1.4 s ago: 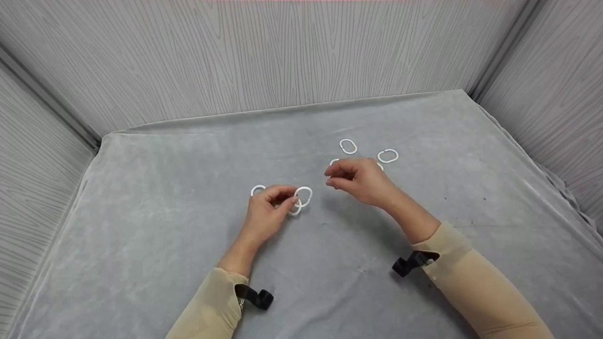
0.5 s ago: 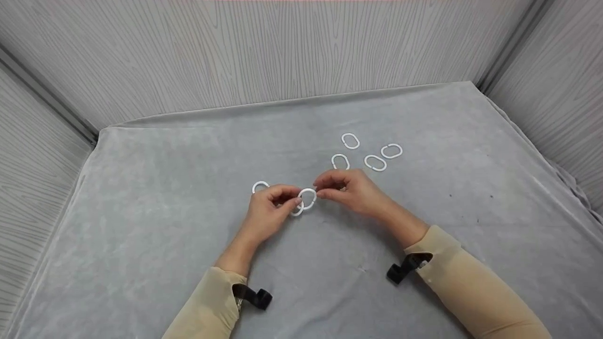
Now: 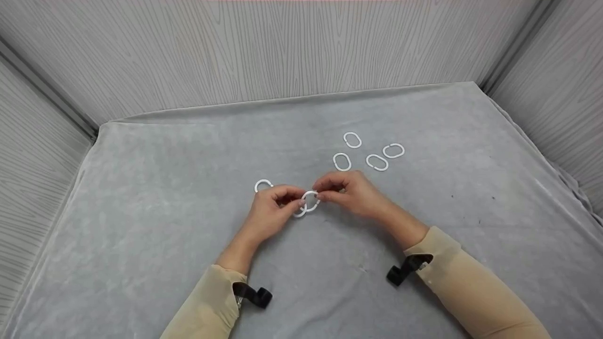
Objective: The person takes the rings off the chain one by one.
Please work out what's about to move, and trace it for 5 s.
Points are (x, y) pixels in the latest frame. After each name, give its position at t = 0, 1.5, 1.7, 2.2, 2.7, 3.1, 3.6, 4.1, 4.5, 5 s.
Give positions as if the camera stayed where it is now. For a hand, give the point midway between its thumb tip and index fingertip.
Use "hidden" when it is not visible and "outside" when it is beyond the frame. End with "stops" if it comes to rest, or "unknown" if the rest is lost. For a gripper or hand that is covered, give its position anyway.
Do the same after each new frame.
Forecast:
white plastic oval ring: (310, 201) (312, 199) (312, 199) (314, 197) (315, 197) (316, 196) (313, 194) (313, 188) (307, 188) (304, 185)
left hand: (302, 194) (289, 191) (289, 190) (287, 183) (288, 183) (293, 188) stops
right hand: (310, 190) (314, 188) (314, 189) (315, 186) (316, 187) (317, 186) (316, 184) (316, 178) (311, 179) (307, 177)

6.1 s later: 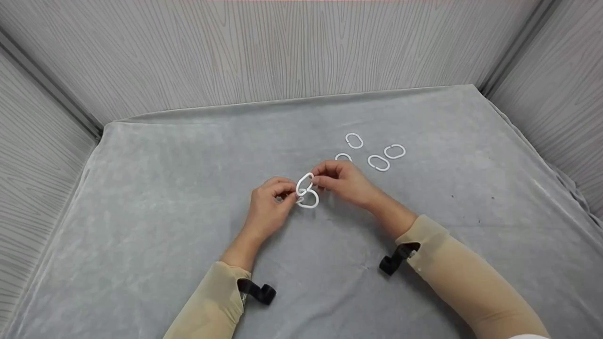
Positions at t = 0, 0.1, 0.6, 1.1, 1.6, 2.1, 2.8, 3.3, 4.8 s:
white plastic oval ring: (305, 184) (304, 183) (318, 167) (343, 167) (353, 174) (355, 178) (355, 178) (354, 178) hidden
right hand: (308, 176) (308, 175) (324, 161) (349, 161) (357, 167) (360, 171) (360, 170) (361, 169) (316, 188)

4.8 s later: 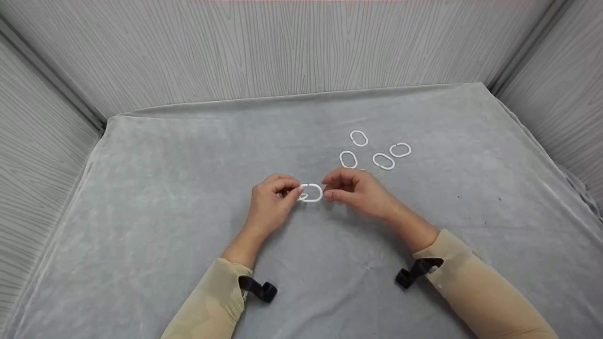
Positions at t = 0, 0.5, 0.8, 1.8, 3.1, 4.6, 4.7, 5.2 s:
white plastic oval ring: (311, 192) (311, 193) (313, 194) (314, 195) (322, 183) stops
right hand: (320, 186) (319, 190) (319, 190) (320, 190) (327, 178) stops

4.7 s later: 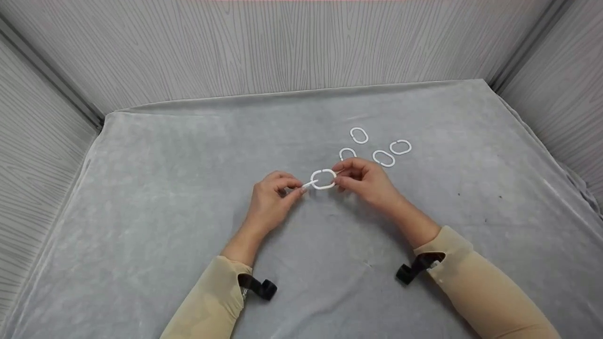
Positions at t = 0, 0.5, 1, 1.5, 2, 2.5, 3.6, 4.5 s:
white plastic oval ring: (324, 179) (324, 181) (324, 186) (323, 192) stops
right hand: (330, 172) (330, 172) (329, 175) (327, 180) stops

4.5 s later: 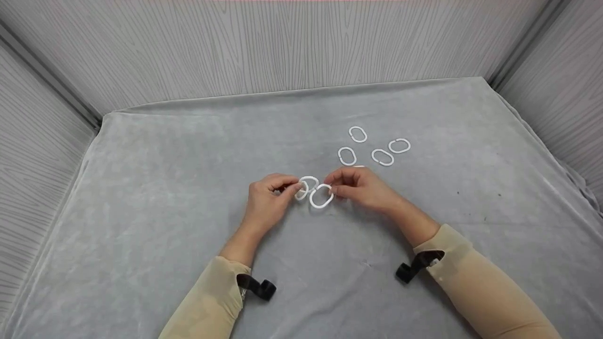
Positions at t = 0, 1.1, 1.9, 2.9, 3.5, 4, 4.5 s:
white plastic oval ring: (321, 196) (363, 181) (381, 184) stops
right hand: (324, 184) (366, 169) (382, 172) (374, 164) (337, 167) (324, 175) (319, 180)

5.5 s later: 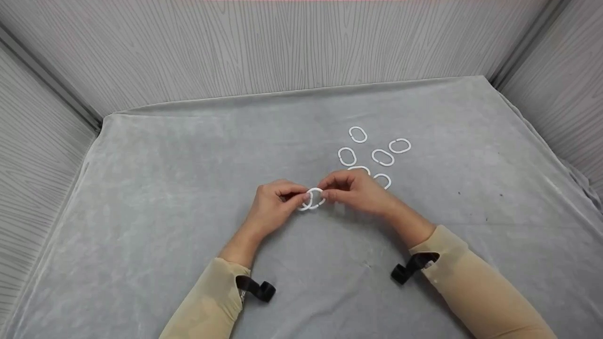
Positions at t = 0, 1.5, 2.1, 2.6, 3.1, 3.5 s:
chain of white plastic rings: (312, 199) (314, 191) (314, 187) stops
right hand: (316, 190) (323, 181) (325, 178) stops

